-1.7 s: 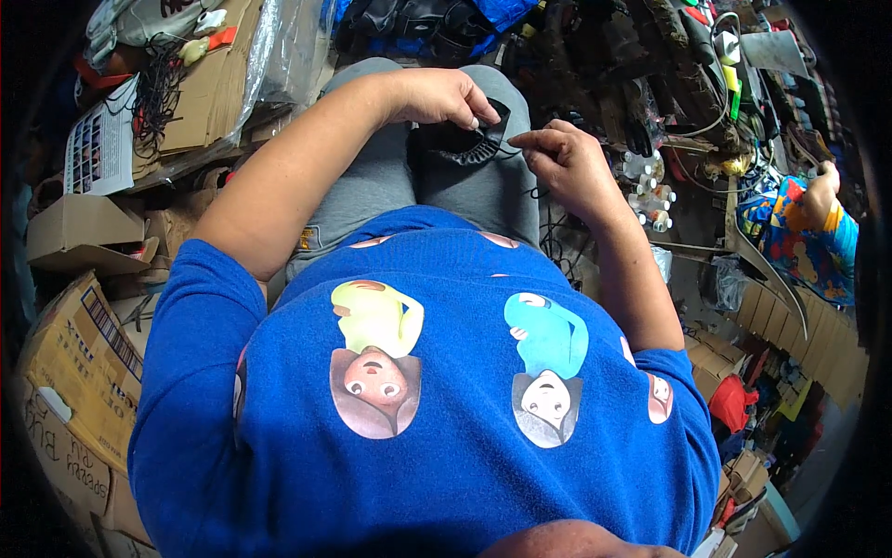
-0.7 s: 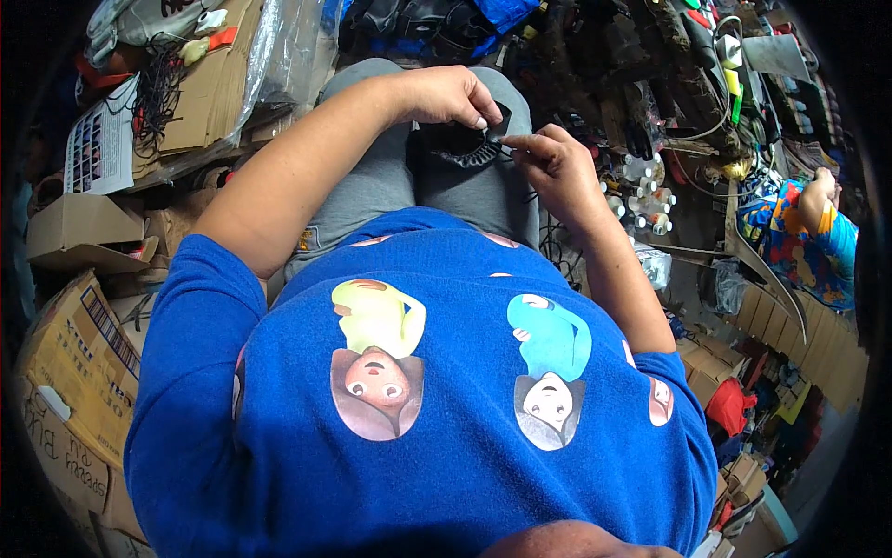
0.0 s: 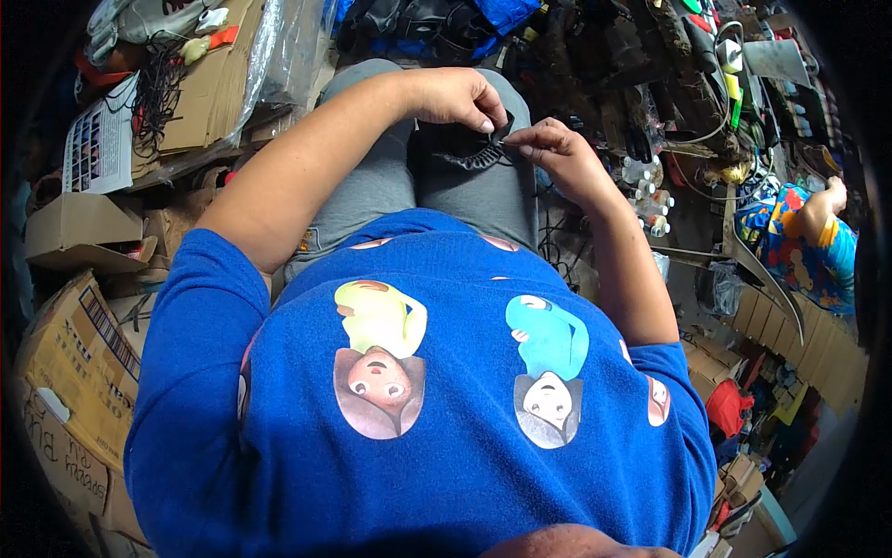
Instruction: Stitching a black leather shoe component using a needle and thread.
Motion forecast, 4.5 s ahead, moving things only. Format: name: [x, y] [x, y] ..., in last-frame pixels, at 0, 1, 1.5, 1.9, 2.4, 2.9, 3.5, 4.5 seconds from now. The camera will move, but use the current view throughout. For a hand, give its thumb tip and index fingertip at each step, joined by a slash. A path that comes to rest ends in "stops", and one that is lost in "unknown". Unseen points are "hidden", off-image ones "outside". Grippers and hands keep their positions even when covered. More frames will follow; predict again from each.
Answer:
black thread: [507, 153] [499, 143] [341, 116] [348, 112] [350, 112] [351, 103] [365, 110] [516, 167]
metal sewing needle: [496, 139] [478, 132] [467, 128] [477, 133] [475, 137] [482, 137] [483, 138] [535, 150]
left hand: [488, 134]/[501, 126] [476, 125]/[494, 116] [438, 134]/[449, 123] [450, 132]/[467, 126] [454, 139]/[470, 132] [470, 131]/[482, 128] [477, 142]/[478, 131] [466, 138]/[478, 133]
right hand: [526, 154]/[513, 142] [509, 148]/[500, 134] [518, 170]/[502, 148] [533, 155]/[504, 139] [531, 157]/[503, 140] [516, 152]/[497, 140] [499, 151]/[497, 141] [561, 155]/[563, 155]

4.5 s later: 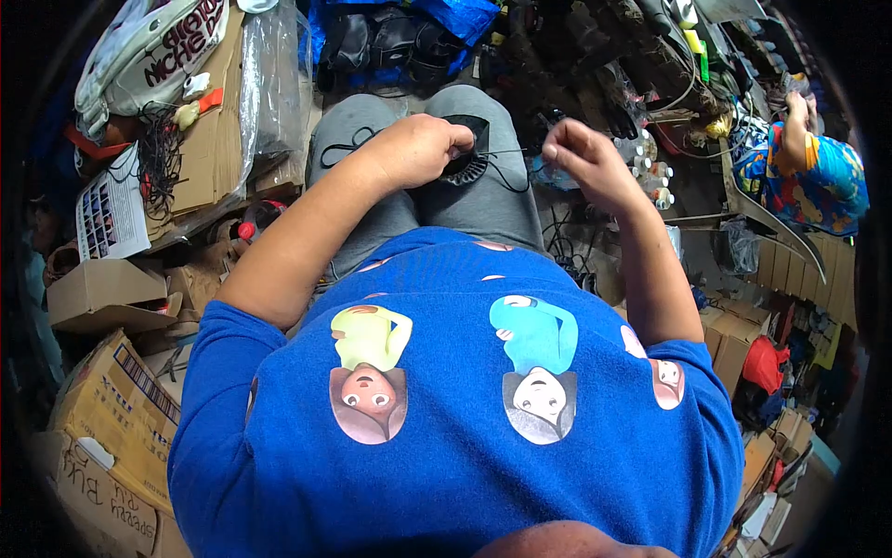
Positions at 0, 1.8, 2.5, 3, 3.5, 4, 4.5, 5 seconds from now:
black leather shoe piece: [468, 151] [453, 144] [460, 153] [460, 156] [454, 159] [446, 148] stops
black thread: [505, 170] [446, 139] [347, 114] [346, 112] [350, 112] [454, 149] [448, 128] [399, 129]
right hand: [543, 150]/[546, 149] [697, 211]/[695, 201] [499, 151]/[495, 141] [503, 160]/[495, 155] [496, 152]/[489, 146] [497, 153]/[504, 147] [561, 100]/[558, 134] [582, 146]/[572, 142]

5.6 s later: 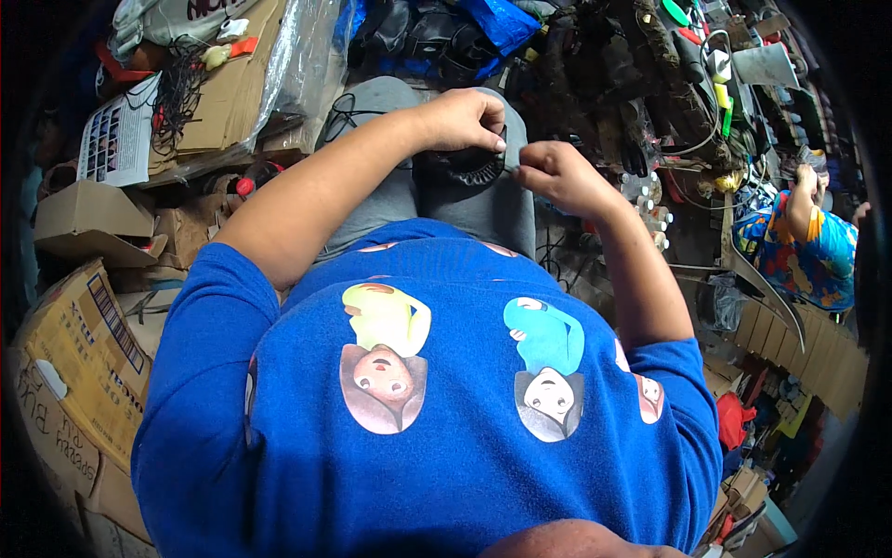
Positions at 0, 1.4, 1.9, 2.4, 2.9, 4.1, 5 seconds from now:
black thread: [346, 114] [507, 170] [337, 106] [513, 168] [339, 110] [352, 117] [352, 118]
metal sewing needle: hidden [499, 155] [498, 150] [500, 150] hidden [481, 146] [477, 150]
left hand: [500, 148]/[488, 133] [486, 142]/[502, 139] [492, 141]/[504, 138] [490, 145]/[505, 140] [482, 140]/[499, 133] [454, 144]/[470, 139] [461, 149]/[476, 141]
right hand: [518, 176]/[534, 182] [520, 175]/[511, 161] [521, 162]/[513, 151] [521, 161]/[508, 152] [505, 161]/[501, 153] [530, 162]/[502, 148] [513, 169]/[499, 151]

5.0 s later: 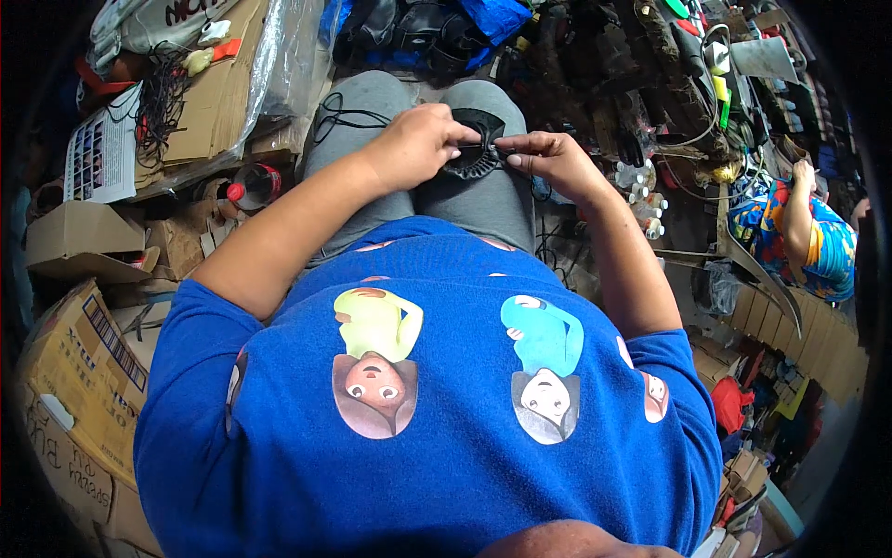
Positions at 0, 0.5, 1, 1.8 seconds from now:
black thread: [344, 117] [351, 116] [506, 163] [354, 112]
metal sewing needle: [474, 146] [495, 147] [516, 148] hidden
left hand: [458, 146]/[473, 137] [476, 148]/[475, 141] [471, 140]/[475, 137] [435, 148]/[446, 139]
right hand: [511, 165]/[496, 146] [495, 151]/[502, 149] [531, 172]/[531, 167] [516, 149]/[507, 146]

